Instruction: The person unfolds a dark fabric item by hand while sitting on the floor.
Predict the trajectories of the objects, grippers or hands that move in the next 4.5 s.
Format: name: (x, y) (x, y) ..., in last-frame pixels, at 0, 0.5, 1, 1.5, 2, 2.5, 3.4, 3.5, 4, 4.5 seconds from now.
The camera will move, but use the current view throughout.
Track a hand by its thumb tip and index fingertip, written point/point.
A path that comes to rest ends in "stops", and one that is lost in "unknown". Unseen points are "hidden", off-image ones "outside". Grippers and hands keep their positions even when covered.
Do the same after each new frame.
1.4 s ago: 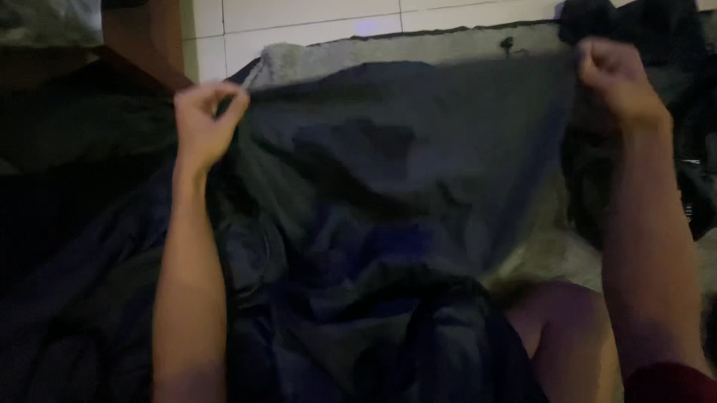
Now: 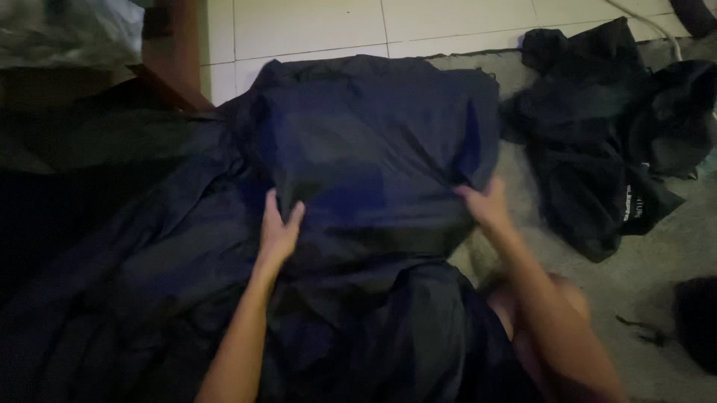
large dark navy fabric sheet: (370, 201) (370, 236) (377, 233) (376, 239) (379, 236) (377, 235) (374, 242) stops
left hand: (304, 211)/(282, 200) (286, 186)/(281, 172) (310, 177)/(310, 180) (316, 199)/(296, 214) (336, 202)/(327, 197) (333, 181)/(339, 185) (289, 169)/(295, 169) (299, 190)/(299, 185) (303, 177)/(305, 191) (296, 185)/(286, 193)
right hand: (456, 198)/(475, 188) (498, 170)/(512, 157) (469, 133)/(467, 134) (480, 162)/(488, 178) (470, 160)/(456, 161) (443, 159)/(435, 160) (433, 127)/(455, 129) (439, 122)/(457, 128) (467, 111)/(473, 131) (481, 147)/(493, 166)

